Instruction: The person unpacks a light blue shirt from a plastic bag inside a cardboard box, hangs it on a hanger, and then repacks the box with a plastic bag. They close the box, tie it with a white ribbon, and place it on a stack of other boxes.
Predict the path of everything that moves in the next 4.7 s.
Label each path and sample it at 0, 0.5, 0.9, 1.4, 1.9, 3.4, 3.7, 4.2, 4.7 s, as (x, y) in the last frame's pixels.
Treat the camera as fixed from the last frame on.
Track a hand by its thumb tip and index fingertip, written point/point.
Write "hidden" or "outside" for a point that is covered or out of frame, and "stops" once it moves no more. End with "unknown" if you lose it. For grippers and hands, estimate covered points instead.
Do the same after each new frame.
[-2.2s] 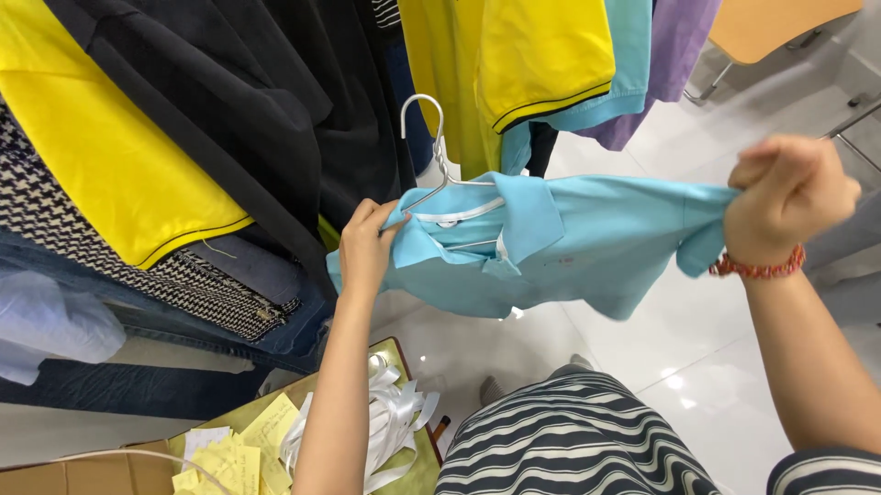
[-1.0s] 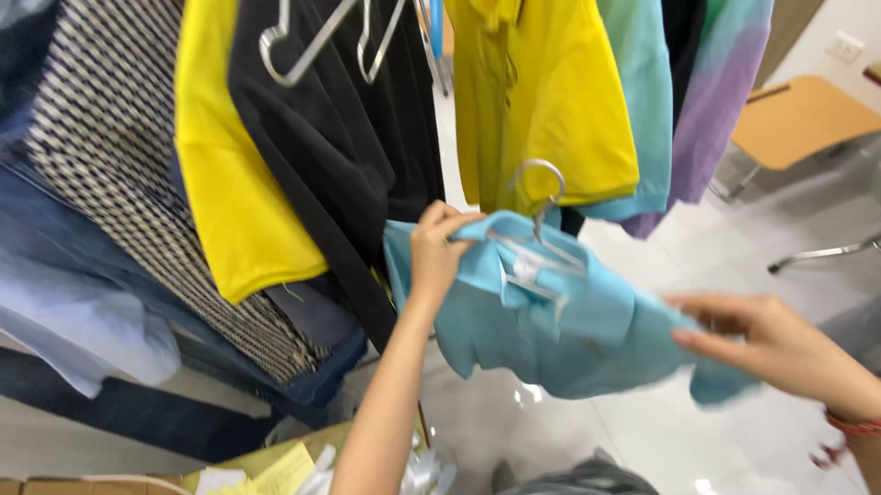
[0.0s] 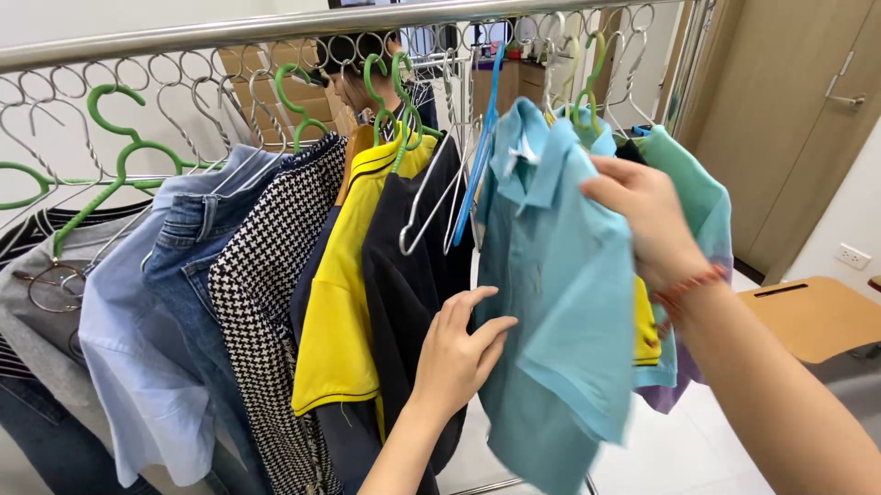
light blue polo shirt: (553, 289) (521, 262) (521, 262) hidden hidden hidden hidden hidden hidden
left hand: (499, 331)/(509, 319) (488, 348)/(494, 339) (466, 472)/(472, 456) outside unknown
right hand: (582, 190)/(562, 164) (531, 193)/(536, 170) (514, 355)/(519, 343) outside outside outside unknown

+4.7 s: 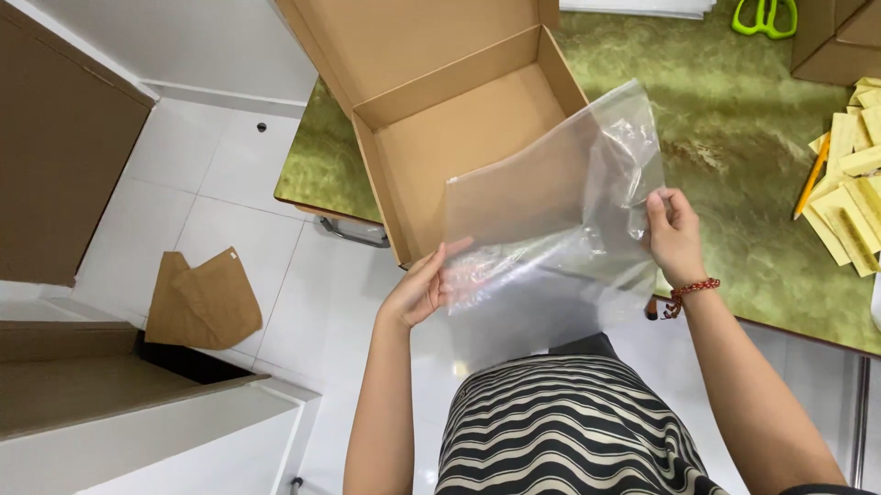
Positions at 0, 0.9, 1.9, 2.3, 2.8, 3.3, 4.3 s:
clear plastic zip bag: (551, 234) (578, 227) (564, 223) (607, 249) (539, 277) (560, 281) (496, 252)
left hand: (444, 244)/(468, 237) (463, 230)/(483, 223) (459, 189)/(461, 193) (498, 202)/(501, 209) (493, 199)/(502, 210) (488, 191)/(503, 208) (417, 159)/(429, 170)
right hand: (652, 196)/(647, 198) (672, 181)/(666, 187) (690, 205)/(691, 177) (511, 184)/(507, 191) (508, 189)/(519, 211) (500, 193)/(519, 219) (481, 176)/(501, 197)

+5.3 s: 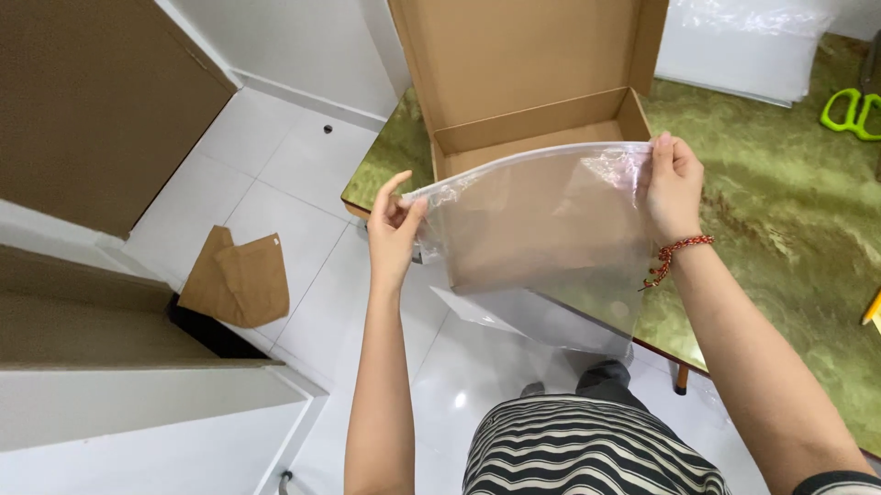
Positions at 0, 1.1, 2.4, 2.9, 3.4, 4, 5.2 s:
clear plastic zip bag: (537, 241) (534, 264) (564, 220) (545, 254) (541, 274) (541, 286) (684, 239)
left hand: (424, 201)/(408, 174) (445, 294)/(441, 293) (391, 203)/(406, 180) (453, 256)/(447, 255) (444, 274)/(429, 263) (451, 310)/(447, 294) (586, 233)/(589, 204)
right hand: (666, 135)/(645, 154) (662, 212)/(660, 210) (757, 183)/(739, 146) (647, 217)/(656, 196) (654, 271)/(654, 277) (632, 309)/(633, 294) (782, 277)/(781, 276)

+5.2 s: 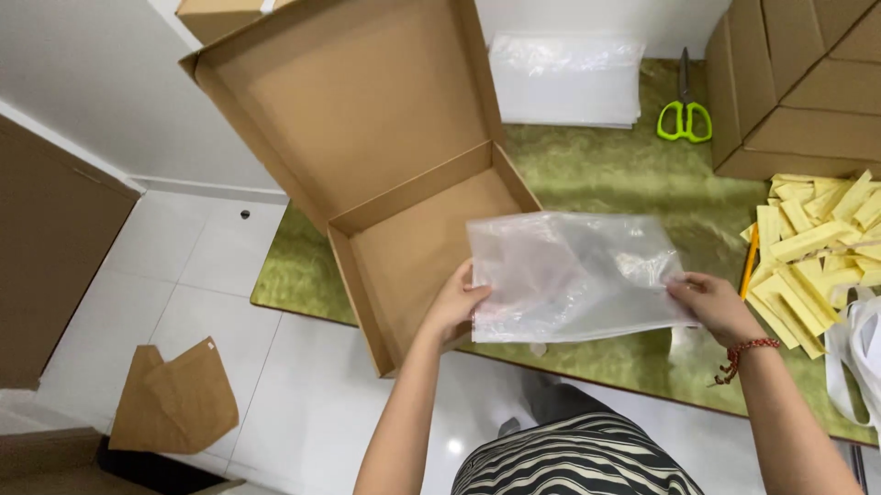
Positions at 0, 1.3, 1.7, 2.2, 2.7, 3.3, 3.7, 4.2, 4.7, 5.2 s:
clear plastic zip bag: (575, 275) (568, 92) stops
brown cardboard mailer box: (406, 186) (406, 186) (398, 180) (403, 181) (425, 190) (427, 193) (470, 229) (489, 256) (483, 256) (489, 267)
left hand: (491, 289)/(488, 260) (561, 168)/(559, 166) (560, 192)/(556, 187) (564, 205)/(557, 184) (398, 326)/(373, 307) (381, 353)/(360, 334) (378, 337)/(363, 317) (384, 340)/(385, 325) (359, 351)/(374, 337) (383, 339)/(385, 323)
right hand: (667, 287)/(668, 283) (637, 97)/(636, 95) (633, 96)/(633, 88) (605, 75)/(614, 52) (481, 1)/outside (492, 87)/(500, 100) (575, 174)/(583, 177) (616, 291)/(634, 256) (624, 306)/(619, 298) (658, 330)/(668, 349)

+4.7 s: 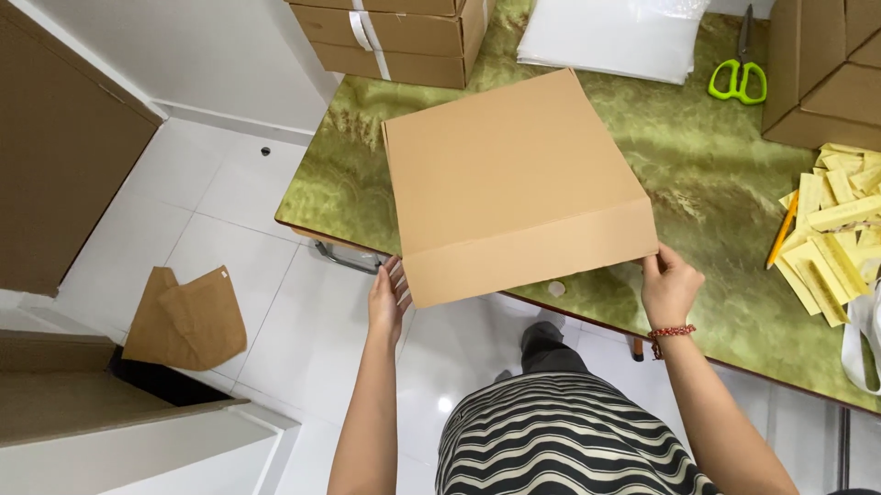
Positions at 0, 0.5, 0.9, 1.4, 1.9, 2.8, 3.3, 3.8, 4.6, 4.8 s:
brown cardboard mailer box: (512, 190) (519, 196) (517, 195) (511, 196) (530, 170) (553, 143) (552, 147) (545, 145) (535, 172) (525, 181)
left hand: (381, 266)/(396, 257) (410, 249)/(411, 239) (424, 258)/(408, 242) (412, 244)/(410, 249) (330, 200)/(355, 193) (336, 173)/(378, 179) (340, 170)/(336, 139) (351, 149)/(367, 138) (380, 217)/(379, 201) (394, 235)/(393, 238)
right hand: (649, 248)/(645, 240) (681, 273)/(687, 292) (664, 278)/(675, 290) (641, 211)/(633, 208) (708, 126)/(708, 162) (750, 108)/(768, 137) (820, 70)/(732, 57) (735, 118)/(727, 73) (676, 201)/(670, 194) (648, 240)/(641, 240)

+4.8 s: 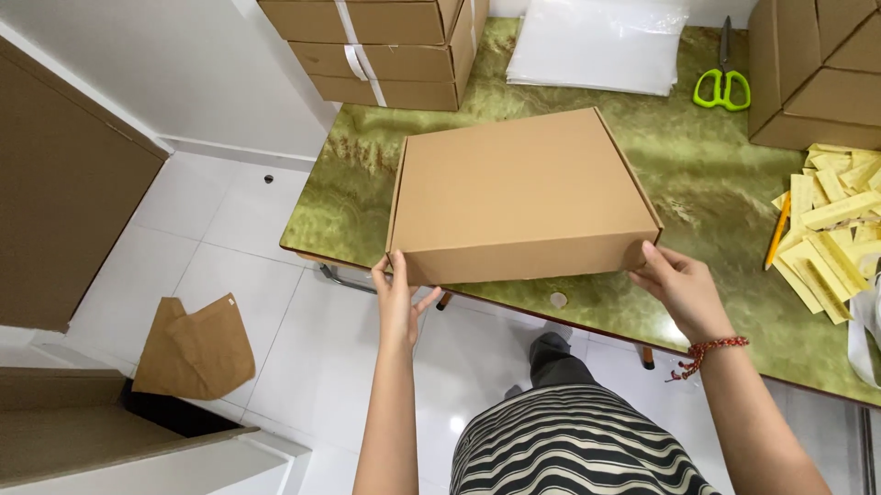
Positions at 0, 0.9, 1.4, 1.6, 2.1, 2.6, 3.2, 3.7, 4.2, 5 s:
brown cardboard mailer box: (520, 195) outside outside outside outside outside outside outside outside outside
left hand: (396, 253)/(395, 256) (648, 51)/(619, 63) outside outside outside outside outside outside outside (458, 62)/(463, 58)
right hand: (645, 246)/(639, 247) outside outside outside outside outside outside outside outside (550, 61)/(543, 41)

